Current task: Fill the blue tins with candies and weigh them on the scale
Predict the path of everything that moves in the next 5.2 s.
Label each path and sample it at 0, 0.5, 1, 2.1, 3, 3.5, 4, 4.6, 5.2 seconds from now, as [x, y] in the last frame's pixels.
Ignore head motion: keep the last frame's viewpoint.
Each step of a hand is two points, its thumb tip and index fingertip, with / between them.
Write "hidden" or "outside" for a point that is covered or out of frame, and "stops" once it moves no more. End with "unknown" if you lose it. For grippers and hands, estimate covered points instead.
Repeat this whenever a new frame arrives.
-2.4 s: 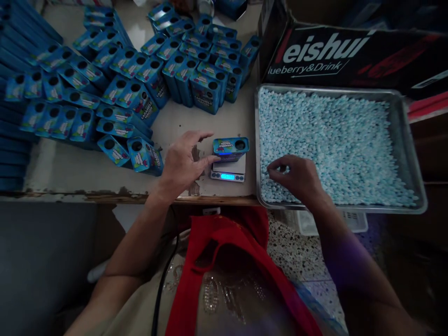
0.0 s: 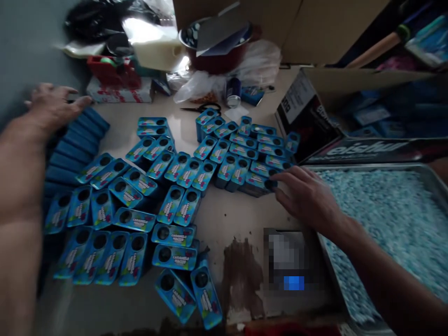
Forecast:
blue candy tin: [260, 184] [281, 212] [319, 257] [322, 246] [384, 234] [349, 243] [313, 253] [319, 254] [319, 254]
handful of light blue candies: hidden hidden hidden [416, 246] outside [397, 239] hidden hidden hidden
left hand: [104, 96]/[81, 103] [77, 202]/[63, 158] [61, 313]/[12, 296] [323, 250]/[320, 233] [378, 243]/[387, 226] [350, 251]/[342, 230] [312, 261]/[300, 233] [294, 277]/[273, 252] [302, 283]/[275, 248]
right hand: [275, 187]/[270, 184] [299, 223]/[295, 225] [383, 272]/[378, 260] [417, 227]/[395, 240] outside [395, 222]/[405, 223] [374, 239]/[373, 241] [382, 243]/[370, 231] [383, 260]/[382, 251]

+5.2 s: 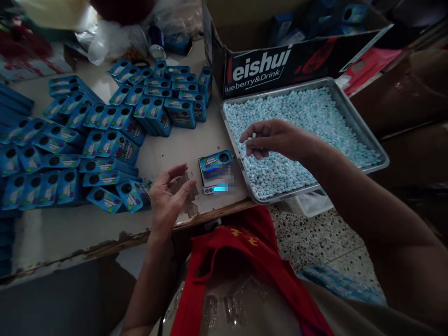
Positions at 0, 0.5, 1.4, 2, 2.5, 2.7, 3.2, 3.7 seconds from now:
left hand: [196, 180]/[185, 167] [196, 186]/[188, 175] [187, 181]/[182, 169] [174, 136]/[174, 129] [173, 134]/[173, 135] [176, 136]/[174, 136] [182, 143]/[179, 144] [217, 155]/[217, 149]
right hand: [242, 147]/[243, 142] [229, 158]/[224, 156] [236, 147]/[231, 153] [233, 150]/[231, 152] [231, 152]/[229, 152] [231, 151]/[230, 151] [250, 137]/[251, 138] [230, 156]/[225, 153]

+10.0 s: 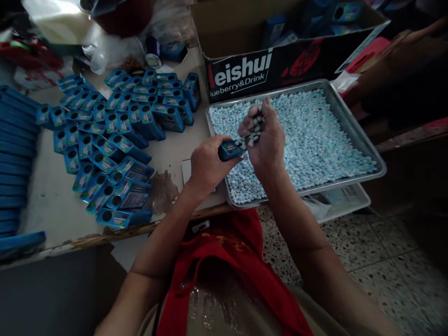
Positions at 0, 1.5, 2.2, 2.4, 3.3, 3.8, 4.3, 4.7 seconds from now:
blue candy tin: [232, 149] [191, 171] [191, 171] [191, 171] [191, 171] [191, 171] [191, 174] [203, 173]
handful of light blue candies: [253, 131] [253, 155] [243, 161] [243, 161] hidden hidden hidden hidden
left hand: [237, 159]/[233, 142] [192, 160]/[184, 159] [210, 170]/[203, 169] [204, 167]/[202, 168] [193, 173]/[184, 147] [197, 178]/[198, 150] [194, 182]/[188, 158] [200, 172]/[206, 157]
right hand: [270, 82]/[255, 112] [242, 150]/[243, 144] [228, 152]/[233, 151] [230, 149]/[235, 151] [243, 151]/[244, 148] [241, 157]/[240, 153] [242, 154]/[243, 154] [239, 144]/[237, 148]

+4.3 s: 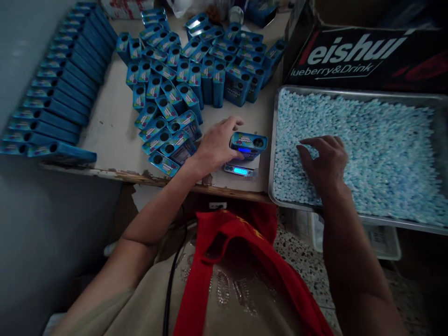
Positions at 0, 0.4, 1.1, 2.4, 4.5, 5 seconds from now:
blue candy tin: [249, 144] [266, 145] [259, 132] [245, 141] [123, 76] [81, 151]
left hand: [238, 155]/[243, 128] [251, 147]/[265, 133] [257, 144]/[251, 127] [248, 148]/[248, 123] [127, 109]/[126, 64] [84, 150]/[81, 141]
right hand: [298, 146]/[297, 146] [310, 131]/[300, 137] [291, 134]/[289, 126] [260, 132]/[254, 136] [290, 149]/[284, 144] [168, 185]/[167, 179]

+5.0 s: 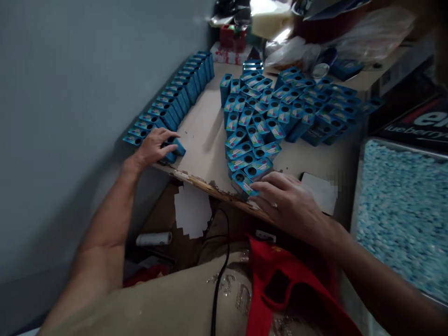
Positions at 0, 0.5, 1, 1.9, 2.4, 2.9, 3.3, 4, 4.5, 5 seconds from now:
blue candy tin: [174, 147] [171, 147] [168, 138] stops
blue candy tin: [245, 184] [241, 174] [291, 205] [353, 179] [353, 179] [353, 179] [342, 178] [410, 182] [387, 166] [338, 176]
handful of light blue candies: hidden hidden hidden hidden outside [426, 211] [412, 183] outside hidden hidden
left hand: [185, 147]/[180, 139] [178, 145]/[182, 140] [265, 204]/[294, 158] [330, 188]/[317, 159] [335, 184]/[322, 164] [333, 192]/[327, 153] [338, 192]/[336, 170] [396, 194]/[410, 174] [385, 182]/[365, 159] [332, 188]/[322, 163]
right hand: [253, 197]/[250, 192] [237, 175]/[236, 182] [295, 219]/[293, 225] [392, 210]/[397, 218] outside/[445, 204] [447, 194]/outside [444, 161]/[442, 170] outside outside [329, 231]/[324, 239]

